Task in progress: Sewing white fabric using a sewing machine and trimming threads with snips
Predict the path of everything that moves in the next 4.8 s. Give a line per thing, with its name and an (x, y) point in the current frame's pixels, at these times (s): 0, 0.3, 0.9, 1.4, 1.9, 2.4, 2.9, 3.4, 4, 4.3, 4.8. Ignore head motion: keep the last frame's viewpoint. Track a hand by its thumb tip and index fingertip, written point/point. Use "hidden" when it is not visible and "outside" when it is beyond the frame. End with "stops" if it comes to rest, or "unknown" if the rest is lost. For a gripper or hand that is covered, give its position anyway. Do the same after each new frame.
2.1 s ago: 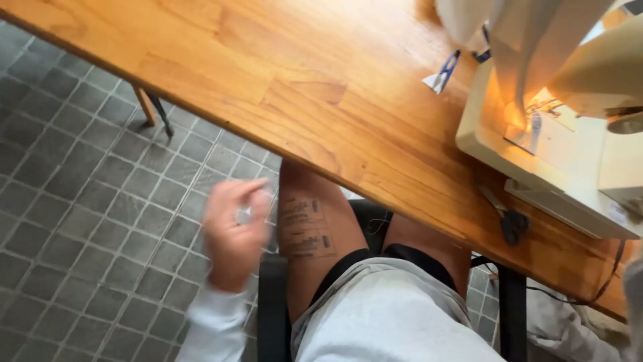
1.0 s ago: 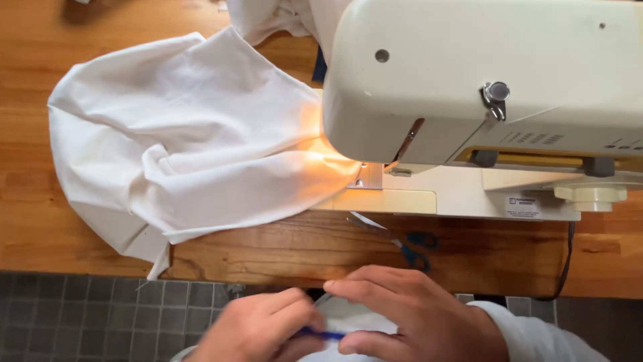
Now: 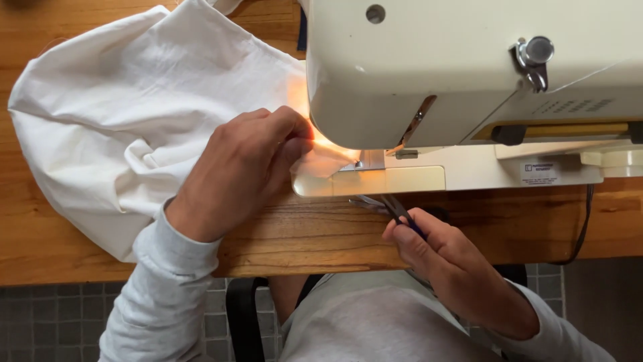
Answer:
large white fabric piece: (146, 126) (139, 127) (136, 119) (154, 109) (168, 98) (175, 90) (177, 94) stops
blue thread snips: (407, 220) (383, 217) (360, 177) (383, 190) (380, 223) (372, 232) hidden hidden hidden hidden hidden
left hand: (302, 141)/(300, 144) (295, 114)/(297, 121) (306, 135)/(302, 142) (332, 155)/(324, 168) (331, 169)/(321, 185) (318, 171)/(325, 183) (323, 169)/(318, 196) (309, 173)/(315, 198) (316, 172)/(321, 190) stops
right hand: (403, 228)/(385, 244) (381, 212)/(382, 205) (381, 167)/(355, 162) (373, 197)/(375, 188) (376, 208)/(363, 241) (375, 211)/(363, 246) (370, 219)/(358, 252) (369, 261)/(364, 246) (368, 225)/(361, 250) (358, 249)/(354, 244) (363, 237)/(355, 247)

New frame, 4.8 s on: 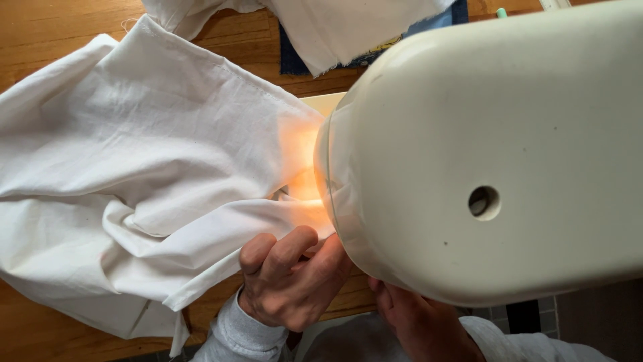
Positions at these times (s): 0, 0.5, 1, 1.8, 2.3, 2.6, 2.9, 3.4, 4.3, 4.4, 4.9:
large white fabric piece: (149, 178) (151, 176) (141, 205) (150, 231) (152, 225) (150, 227) (150, 229) (142, 231) (144, 229) (142, 226) (145, 212)
blue thread snips: hidden hidden (371, 279) (409, 303) stops
left hand: (331, 247)/(338, 261) (335, 245)/(340, 258) (349, 223)/(333, 234) (361, 224)/(354, 231) (365, 219)/(362, 234) (365, 216)/(356, 230) (382, 227)/(363, 237) (363, 225)/(337, 245) (390, 226)/(375, 216) (388, 225)/(375, 205) (373, 211)/(348, 211)
right hand: (377, 271)/(371, 283) (383, 265)/(377, 288) (368, 293)/(379, 269) (369, 225)/(365, 226) (371, 223)/(373, 223) (366, 221)/(376, 225) (370, 220)/(385, 233) (372, 206)/(390, 219) (384, 201)/(385, 227) (391, 196)/(382, 223) (397, 200)/(391, 221)

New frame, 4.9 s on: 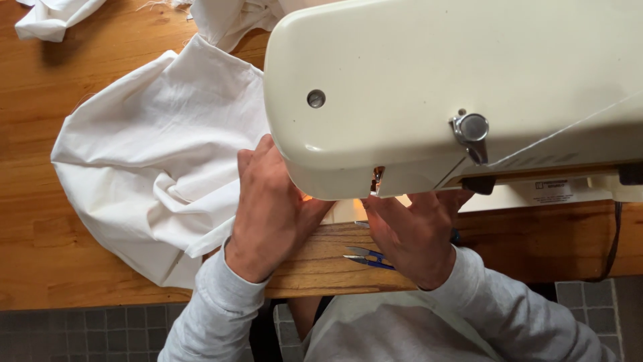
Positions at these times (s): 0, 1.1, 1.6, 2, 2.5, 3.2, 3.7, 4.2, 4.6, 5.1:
large white fabric piece: (168, 163) (162, 164) (160, 163) (163, 161) (163, 159) (161, 160) (164, 161) (164, 161) (155, 163) (159, 166)
left hand: (344, 182)/(324, 182) (340, 197)/(339, 181) (339, 190)/(345, 181) (336, 188)/(310, 199) (334, 186)/(329, 191) (330, 185)/(322, 177) (336, 193)/(335, 189) (334, 203)/(339, 195) (326, 204)/(332, 201) (334, 219)/(335, 210)
right hand: (375, 181)/(366, 197) (362, 184)/(356, 201) (360, 186)/(350, 192) (366, 191)/(370, 200) (370, 196)/(390, 215) (366, 186)/(375, 194) (374, 188)/(397, 221) (371, 189)/(370, 195) (376, 185)/(366, 202) (353, 219)/(356, 198)

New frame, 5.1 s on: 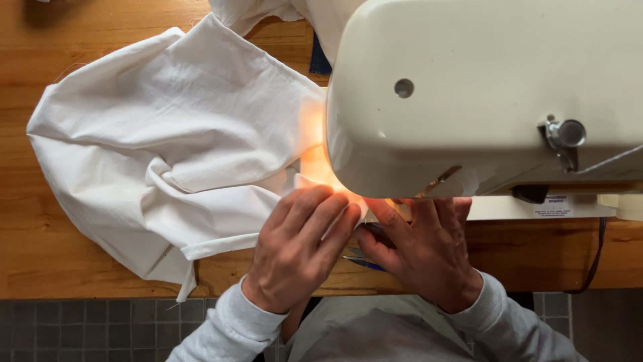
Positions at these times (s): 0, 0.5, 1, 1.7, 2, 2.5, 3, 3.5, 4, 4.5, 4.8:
large white fabric piece: (169, 149) (184, 156) (194, 191) (186, 188) (182, 187) (185, 180) (186, 177) (189, 175) (192, 177) (206, 189) (214, 192)
left hand: (354, 219)/(354, 209) (322, 248)/(327, 227) (164, 309)/(182, 288) (342, 176)/(351, 147) (335, 166)/(351, 141) (333, 162)/(354, 140) (338, 150)/(358, 131) (338, 167)/(357, 144) (347, 163)/(365, 118) (348, 254)/(334, 234) (366, 267)/(361, 245)
right hand: (362, 220)/(368, 199) (375, 226)/(377, 198) (372, 226)/(375, 199) (361, 231)/(367, 193) (353, 228)/(367, 194) (353, 226)/(371, 197) (350, 227)/(371, 193) (349, 230)/(370, 196) (347, 232)/(373, 191) (365, 239)/(387, 203) (373, 242)/(388, 199)

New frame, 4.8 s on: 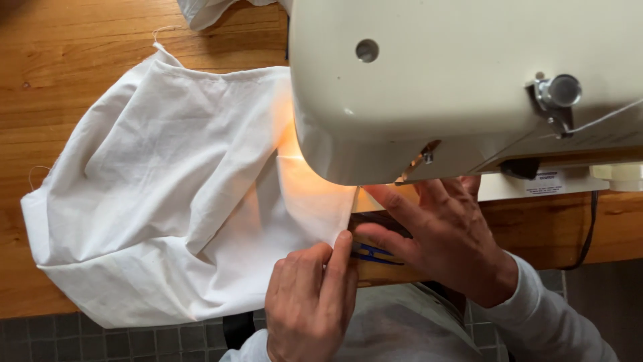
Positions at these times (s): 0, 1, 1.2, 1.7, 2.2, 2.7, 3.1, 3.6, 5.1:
large white fabric piece: (186, 191) (184, 187) (183, 186) (177, 184) stops
left hand: (350, 258)/(344, 237) (356, 248)/(359, 214) (357, 239)/(358, 202) (329, 177)/(323, 178) (324, 150)/(307, 146) (330, 161)/(323, 142) (317, 157)/(312, 168) (312, 156)/(305, 175) (308, 145)/(322, 127)
right hand: (359, 232)/(372, 187) (366, 192)/(390, 205) (367, 189)/(375, 183) (377, 186)/(373, 182) (367, 183)/(367, 166) (378, 185)/(375, 182) (380, 186)/(374, 173) (375, 183)/(363, 167) (343, 222)/(360, 183)

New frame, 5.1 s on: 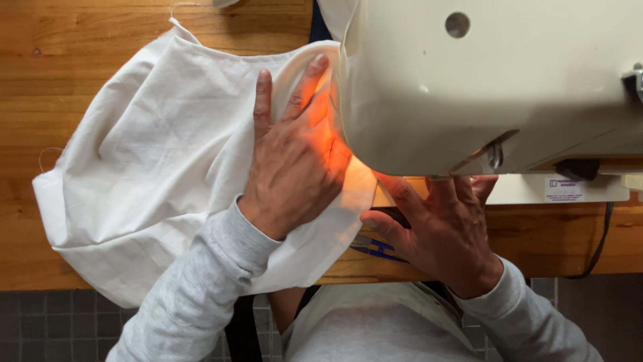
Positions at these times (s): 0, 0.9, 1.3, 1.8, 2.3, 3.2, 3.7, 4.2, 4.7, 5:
large white fabric piece: (193, 166) (200, 163) (199, 168) (205, 163) (204, 164) (209, 160) (212, 155) stops
left hand: (334, 134)/(348, 116) (328, 133)/(341, 73) (341, 149)/(338, 135) (351, 136)/(363, 95) (347, 128)/(364, 90) (346, 137)/(362, 105) (342, 126)/(368, 76) (346, 116)/(371, 64) (348, 112)/(372, 52) (355, 111)/(379, 51)
right hand: (362, 215)/(382, 176) (386, 236)/(400, 226) (351, 236)/(374, 180) (355, 229)/(375, 185) (343, 225)/(378, 178) (348, 223)/(379, 176) (346, 223)/(382, 181) (342, 229)/(375, 179) (349, 228)/(380, 180) (345, 232)/(379, 177)

